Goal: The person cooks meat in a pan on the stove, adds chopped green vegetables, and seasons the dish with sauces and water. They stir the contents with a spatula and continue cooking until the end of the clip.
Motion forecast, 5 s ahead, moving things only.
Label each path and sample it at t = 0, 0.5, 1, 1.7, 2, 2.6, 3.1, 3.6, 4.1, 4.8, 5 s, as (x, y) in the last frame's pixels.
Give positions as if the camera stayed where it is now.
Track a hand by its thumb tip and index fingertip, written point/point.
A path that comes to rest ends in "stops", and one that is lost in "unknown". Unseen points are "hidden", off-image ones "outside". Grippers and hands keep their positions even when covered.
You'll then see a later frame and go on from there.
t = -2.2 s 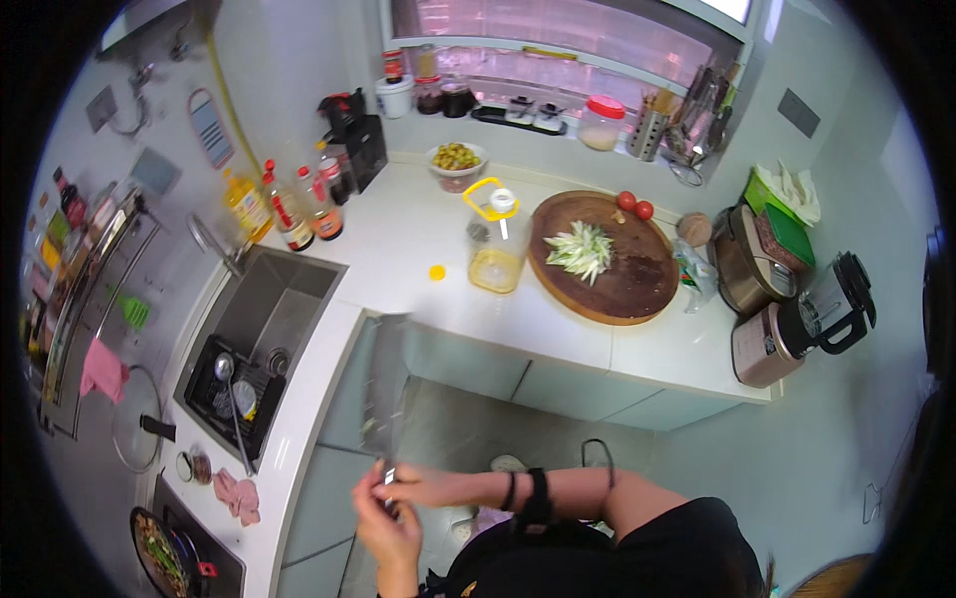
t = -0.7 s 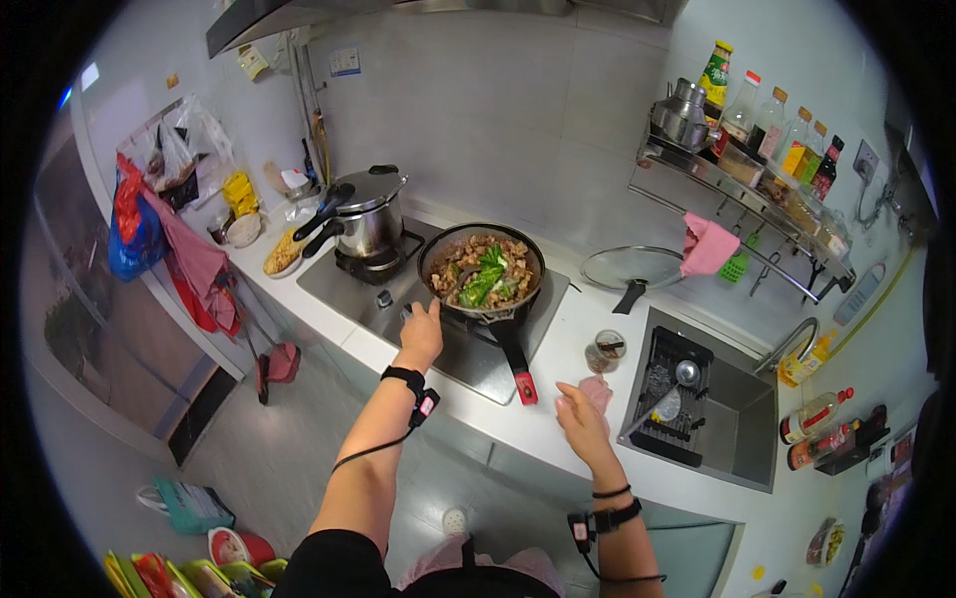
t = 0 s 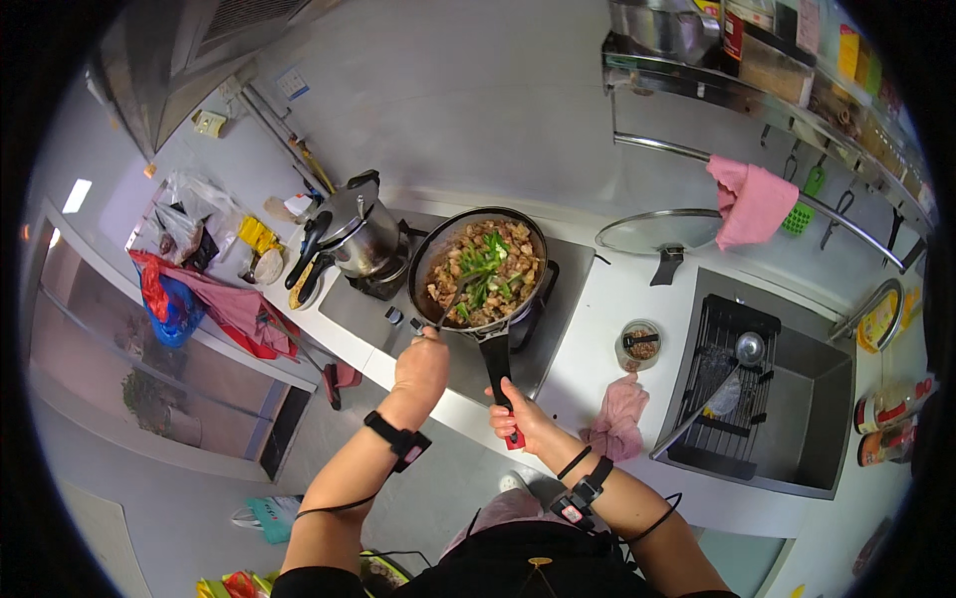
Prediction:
metal spatula with wooden handle: (450, 306) (458, 316) (459, 316) (443, 288) (402, 251) (449, 276) (456, 297) (410, 255) (471, 278) (480, 280) (442, 270)
left hand: (429, 345)/(422, 336) (439, 361)/(435, 336) (440, 366)/(436, 339) (419, 315)/(415, 310) (377, 277)/(368, 275) (421, 285)/(426, 274) (423, 331)/(426, 317) (391, 286)/(386, 286) (439, 306)/(446, 293) (453, 315)/(450, 305) (417, 286)/(417, 282)
right hand: (506, 377)/(487, 394) (504, 377)/(487, 395) (510, 376)/(492, 395) (515, 379)/(507, 381) (514, 383)/(510, 382) (514, 379)/(512, 380) (502, 382)/(501, 390) (505, 381)/(502, 386) stops

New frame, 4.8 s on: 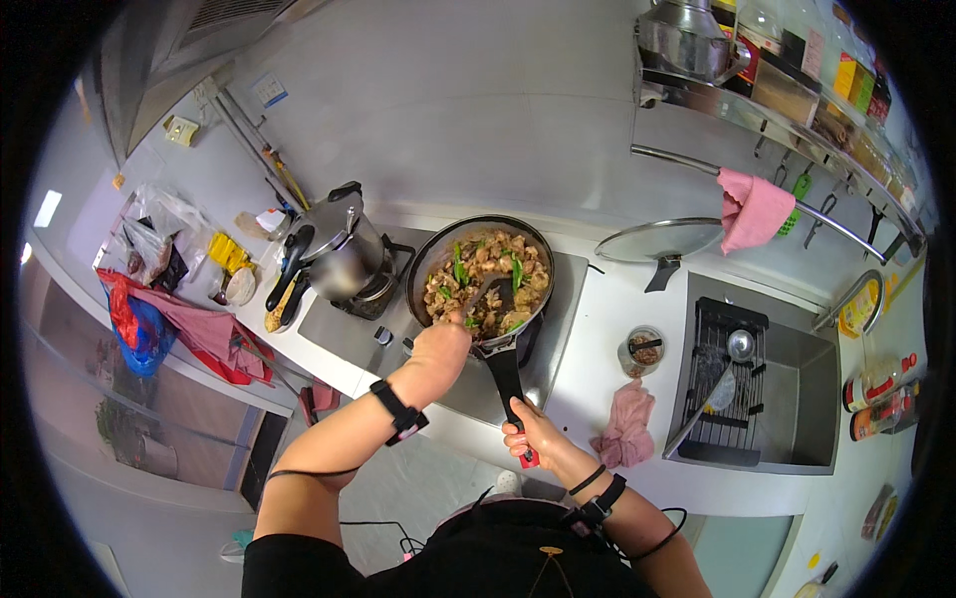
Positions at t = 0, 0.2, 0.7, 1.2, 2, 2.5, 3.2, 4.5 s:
metal spatula with wooden handle: (478, 299) (441, 290) (453, 304) (438, 295) (397, 292) (414, 325) (428, 315) (389, 267)
left hand: (451, 337)/(447, 327) (414, 308)/(412, 304) (426, 339)/(426, 328) (412, 340)/(410, 327) (358, 328)/(361, 310) (381, 385)/(381, 357) (412, 340)/(409, 332) (349, 281)/(341, 279)

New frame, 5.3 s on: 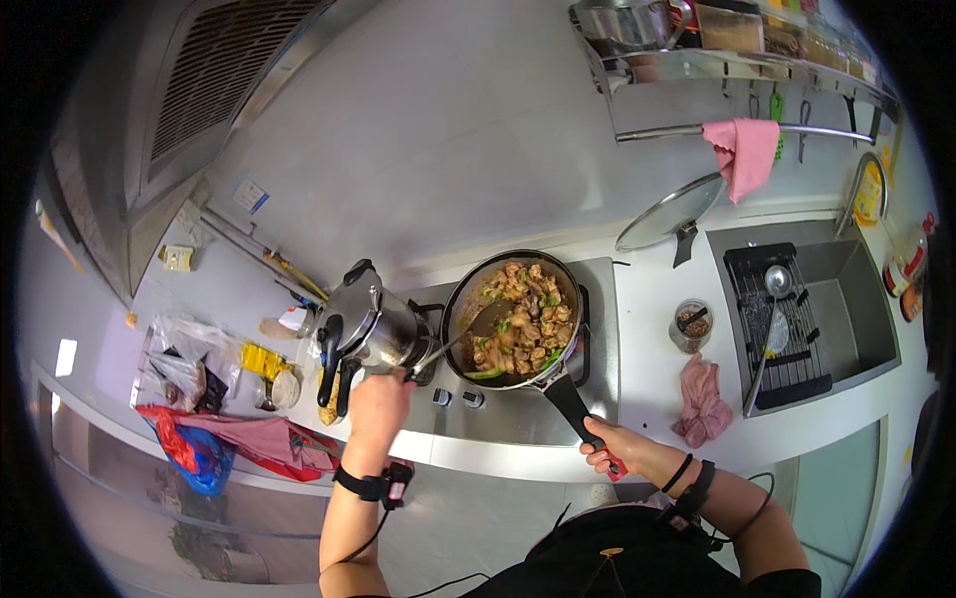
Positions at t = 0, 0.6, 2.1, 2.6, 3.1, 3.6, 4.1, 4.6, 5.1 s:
metal spatula with wooden handle: (448, 345) (471, 316) (500, 322) (442, 392) (453, 354) (448, 332) (461, 311) (506, 346) (530, 353)
left hand: (411, 384)/(398, 378) (436, 340)/(436, 328) (475, 378)/(466, 376) (388, 428)/(403, 405) (418, 394)/(410, 380) (435, 364)/(424, 364) (444, 340)/(433, 340) (476, 395)/(480, 369) (494, 407)/(491, 390)
right hand: (584, 421)/(577, 424) (581, 421)/(573, 423) (563, 423)/(554, 427) (572, 418)/(562, 420) (577, 416)/(569, 421) stops

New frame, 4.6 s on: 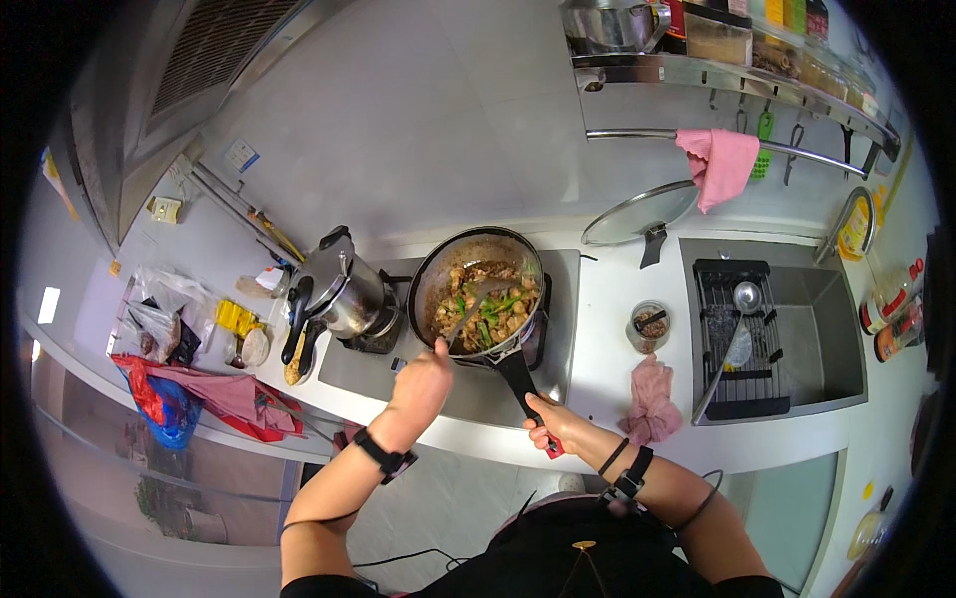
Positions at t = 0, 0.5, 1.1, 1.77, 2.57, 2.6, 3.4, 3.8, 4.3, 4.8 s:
metal spatula with wooden handle: (462, 321) (482, 330) (462, 330) (403, 312) (470, 309) (467, 314) (479, 325) (443, 303) (459, 340) (428, 346)
left hand: (428, 365)/(435, 340) (441, 377)/(440, 361) (459, 382)/(452, 371) (386, 360)/(385, 358) (432, 339)/(437, 319) (432, 336)/(436, 319) (459, 365)/(455, 355) (422, 344)/(422, 323) (445, 388)/(440, 370) (412, 382)/(410, 370)
right hand: (526, 396)/(527, 404) (523, 396)/(523, 403) (519, 397)/(519, 403) (517, 400)/(518, 409) (528, 403)/(519, 405) (528, 403)/(519, 405) (529, 401)/(520, 406) (532, 398)/(523, 403) (516, 411)/(509, 415) (523, 408)/(515, 413)

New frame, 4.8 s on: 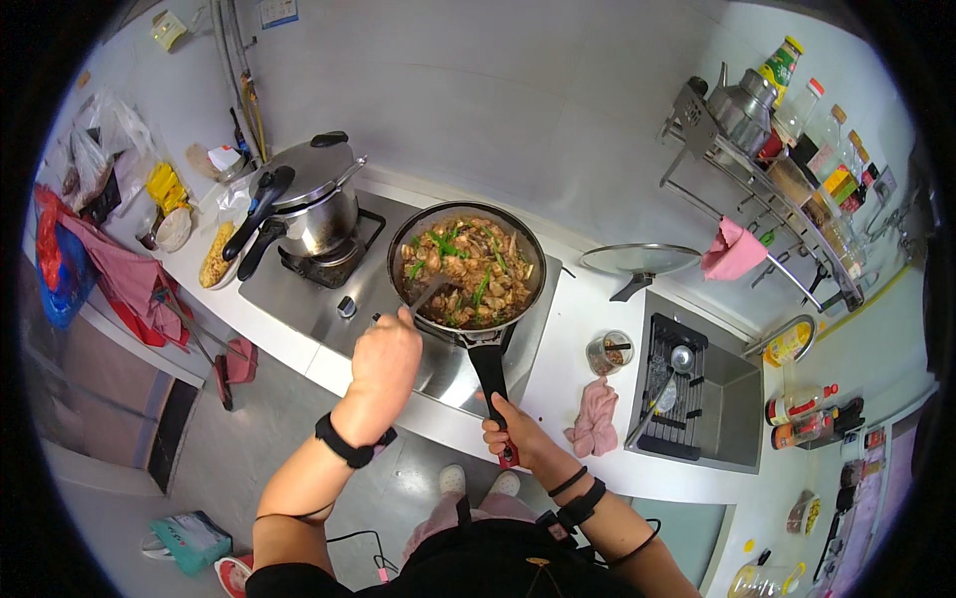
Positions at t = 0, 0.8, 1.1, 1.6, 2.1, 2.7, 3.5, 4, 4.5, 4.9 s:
metal spatula with wooden handle: (421, 299) (632, 310) stops
sauce bottle with orange-red label: hidden (802, 431) (802, 431) (802, 431) (802, 431) (802, 432) (760, 400) (715, 463) (506, 402) (405, 325)
small red bottle cap: hidden (835, 423) (835, 423) (835, 423) (835, 423) hidden hidden hidden (791, 389) (770, 401)
left hand: (393, 333)/(392, 319) (406, 380)/(389, 346) (609, 469)/(615, 445) (735, 521)/(752, 514) (727, 494)/(737, 487) (730, 473)/(737, 460) (737, 428)/(743, 382) (696, 511)/(697, 446) (552, 456)/(526, 373) (423, 378)/(416, 291)
right hand: (495, 395)/(477, 397) (563, 405)/(544, 405) (654, 485)/(644, 480) (718, 537)/(712, 531) (804, 473)/(804, 467) (812, 417)/(816, 421) (798, 382)/(801, 381) (770, 434)/(771, 426) (770, 405)/(775, 380) (760, 411)/(762, 394)

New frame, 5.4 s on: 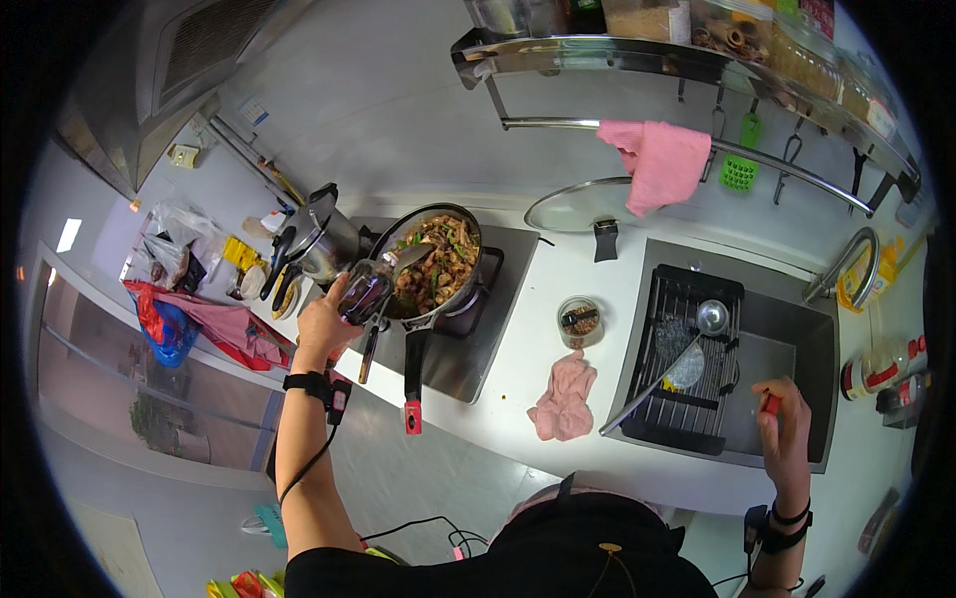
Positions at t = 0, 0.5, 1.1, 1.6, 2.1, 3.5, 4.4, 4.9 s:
sauce bottle with orange-red label: (363, 296) (377, 294) (374, 269) (322, 287) (372, 306) (747, 425) (890, 452) (880, 438)
small red bottle cap: (771, 404) (769, 421) (769, 426) (763, 389) (747, 388) (837, 358) hidden hidden
left hand: (355, 331)/(346, 275) (364, 325)/(362, 271) (373, 297)/(354, 246) (336, 303)/(299, 265) (369, 338)/(353, 284) (722, 490)/(748, 367) (854, 487)/(888, 418) (806, 464)/(836, 415)
right hand: (760, 409)/(760, 391) (760, 425)/(760, 409) (761, 428)/(763, 413) (754, 394)/(758, 376) (741, 395)/(742, 379) (842, 354)/(820, 327) unknown

